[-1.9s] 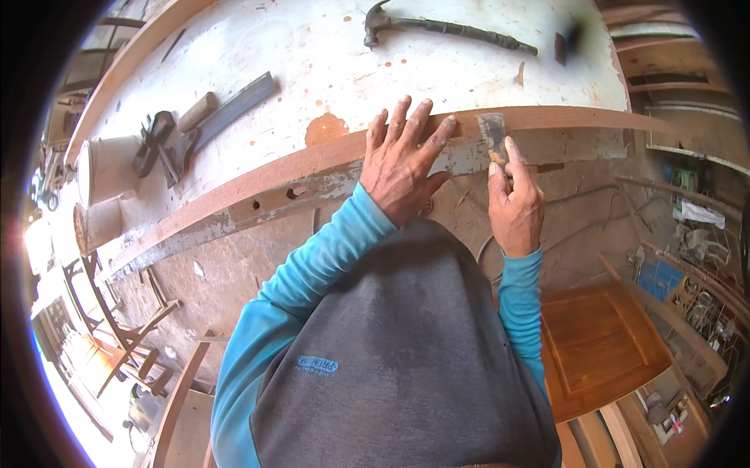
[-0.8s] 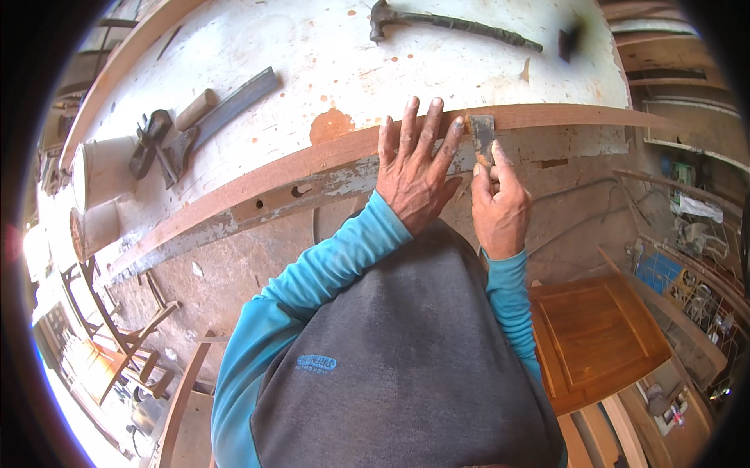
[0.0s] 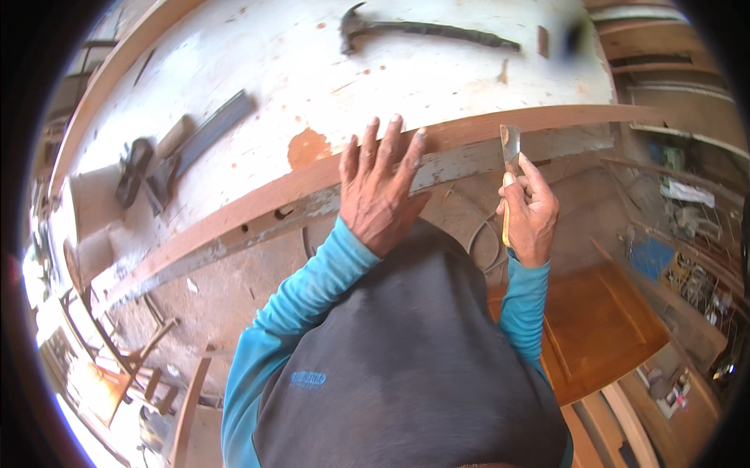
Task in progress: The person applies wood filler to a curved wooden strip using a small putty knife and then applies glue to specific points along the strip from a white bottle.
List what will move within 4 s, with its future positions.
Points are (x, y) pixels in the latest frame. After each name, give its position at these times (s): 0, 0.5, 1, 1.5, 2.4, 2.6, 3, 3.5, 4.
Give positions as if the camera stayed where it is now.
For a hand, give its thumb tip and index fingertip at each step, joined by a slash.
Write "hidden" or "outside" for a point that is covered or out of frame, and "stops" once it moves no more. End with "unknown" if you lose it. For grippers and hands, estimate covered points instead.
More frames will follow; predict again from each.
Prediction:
small putty knife with wooden handle: (510, 161) (579, 143) (589, 136) (595, 133) (608, 124) (606, 128) (591, 125) (591, 126) (591, 117)
left hand: (422, 197)/(417, 130) (415, 195)/(410, 129) (410, 194)/(400, 126) (407, 193)/(402, 127) (409, 190)/(404, 128) (406, 187)/(404, 129) (400, 182)/(399, 125) (396, 177)/(395, 121) (396, 175)/(393, 119)
right hand: (506, 179)/(514, 156) (577, 156)/(581, 143) (592, 151)/(593, 136) (603, 150)/(602, 134) (616, 134)/(615, 121) (609, 143)/(611, 127) (593, 140)/(597, 118) (596, 143)/(601, 118) (596, 134)/(600, 109)

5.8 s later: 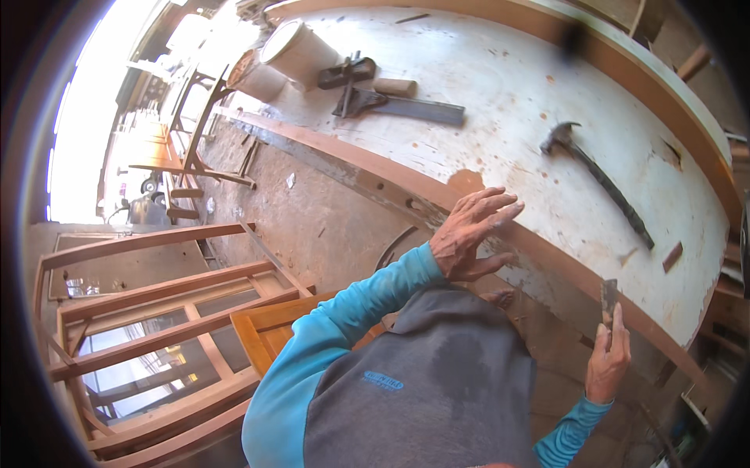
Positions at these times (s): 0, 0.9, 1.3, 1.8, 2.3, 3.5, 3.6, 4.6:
small putty knife with wooden handle: (608, 309) (405, 137) (326, 170) (253, 151) (247, 176) (316, 161) (331, 173) (521, 233)
left hand: (505, 256)/(523, 205) (357, 193)/(352, 164) (331, 176)/(355, 175) (251, 148)/(264, 140) (243, 173)/(256, 169) (306, 169)/(327, 169) (321, 180)/(340, 179) (530, 257)/(538, 254)
right hand: (607, 328)/(619, 302) (421, 159)/(422, 129) (339, 182)/(326, 156) (233, 78)/(232, 74) (278, 69)/(285, 69) (353, 183)/(358, 184) (374, 212)/(379, 212) (626, 367)/(626, 364)

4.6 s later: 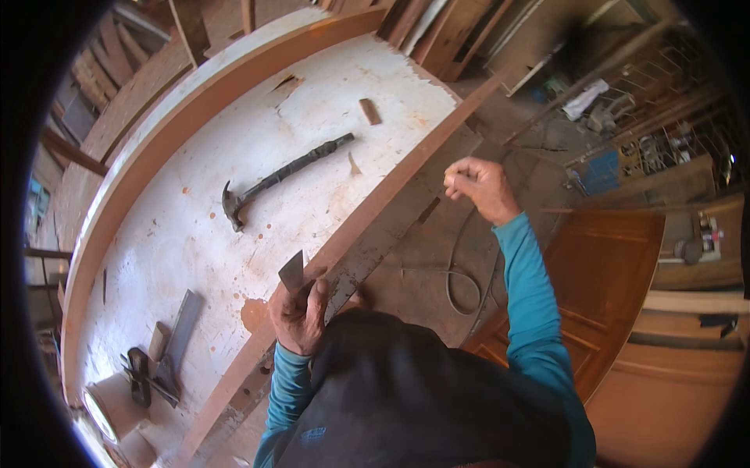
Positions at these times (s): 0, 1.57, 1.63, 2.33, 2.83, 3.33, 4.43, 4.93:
small putty knife with wooden handle: (296, 284) (320, 275) (324, 268) (314, 213) (314, 211) (292, 227) (282, 236) (377, 179)
left hand: (319, 280)/(319, 270) (335, 264)/(336, 249) (337, 258)/(339, 243) (330, 202)/(322, 204) (331, 201)/(322, 198) (306, 220)/(299, 216) (299, 238)/(292, 231) (389, 176)/(372, 174)
right hand: (450, 178)/(448, 177) (456, 136)/(451, 138) (468, 128)/(464, 129) (479, 99)/(477, 99) (477, 99)/(475, 98) (474, 104)/(474, 101) (479, 101)/(476, 98) (509, 75)/(508, 72)

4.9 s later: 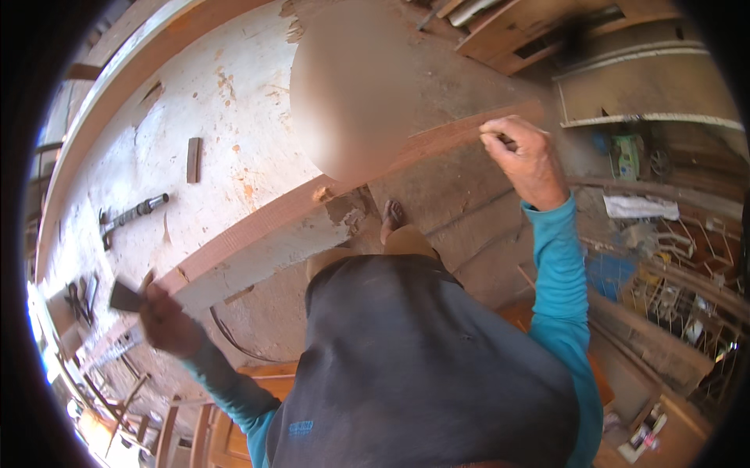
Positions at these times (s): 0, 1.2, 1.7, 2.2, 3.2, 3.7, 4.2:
small putty knife with wooden handle: (136, 301) (240, 231) (242, 225) (238, 227) (236, 232) (234, 238) (459, 189)
left hand: (153, 291)/(149, 277) (275, 225)/(240, 204) (277, 222)/(238, 202) (281, 224)/(239, 209) (274, 225)/(238, 208) (266, 228)/(240, 216) (469, 199)/(472, 167)
right hand: (489, 135)/(490, 128) (484, 123)/(485, 116) (487, 121)/(485, 114) (483, 121)/(482, 113) (496, 113)/(494, 106) (499, 122)/(497, 108) (459, 219)/(454, 178)

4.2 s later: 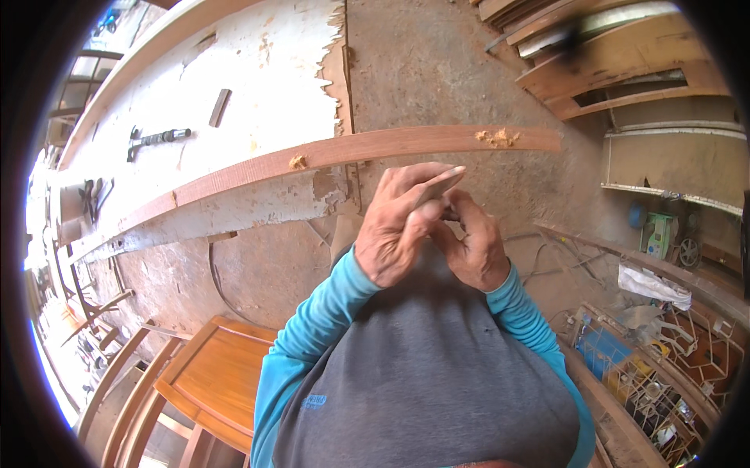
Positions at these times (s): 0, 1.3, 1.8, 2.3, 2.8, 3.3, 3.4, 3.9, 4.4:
small putty knife with wooden handle: (431, 193) (521, 173) (511, 174) (504, 177) (501, 172) (504, 168) (506, 167) (505, 167) (527, 165)
left hand: (431, 203)/(451, 175) (462, 152)/(474, 136) (457, 154)/(471, 138) (464, 152)/(474, 132) (455, 155)/(471, 134) (456, 155)/(480, 130) (451, 158)/(483, 136) (455, 152)/(475, 128) (456, 155)/(476, 130)
right hand: (425, 225)/(433, 183) (503, 193)/(500, 180) (501, 186)/(500, 178) (496, 186)/(498, 172) (492, 180)/(493, 171) (493, 176)/(489, 168) (494, 176)/(489, 167) (493, 176)/(489, 172) (521, 178)/(510, 172)

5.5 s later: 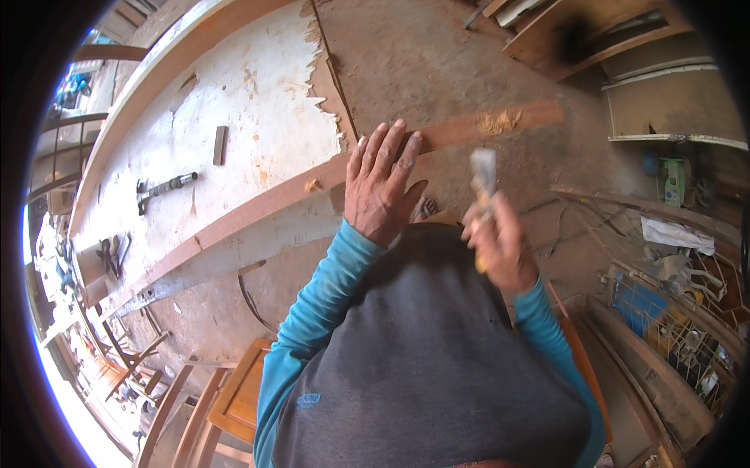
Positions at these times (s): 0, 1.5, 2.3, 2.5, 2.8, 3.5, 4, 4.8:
small putty knife with wooden handle: (484, 192) (447, 159) (388, 179) (378, 181) (373, 184) (375, 191) stops
left hand: (419, 187)/(419, 134) (334, 214)/(301, 180) (334, 218)/(317, 183) (334, 211)/(317, 180) (338, 215)/(325, 181) (338, 214)/(317, 180) (336, 212)/(323, 177) (324, 212)/(320, 178)
right hand: (481, 219)/(475, 211) (458, 178)/(454, 146) (406, 201)/(393, 172) (400, 206)/(385, 176) (395, 208)/(380, 178) (397, 214)/(383, 184) stops

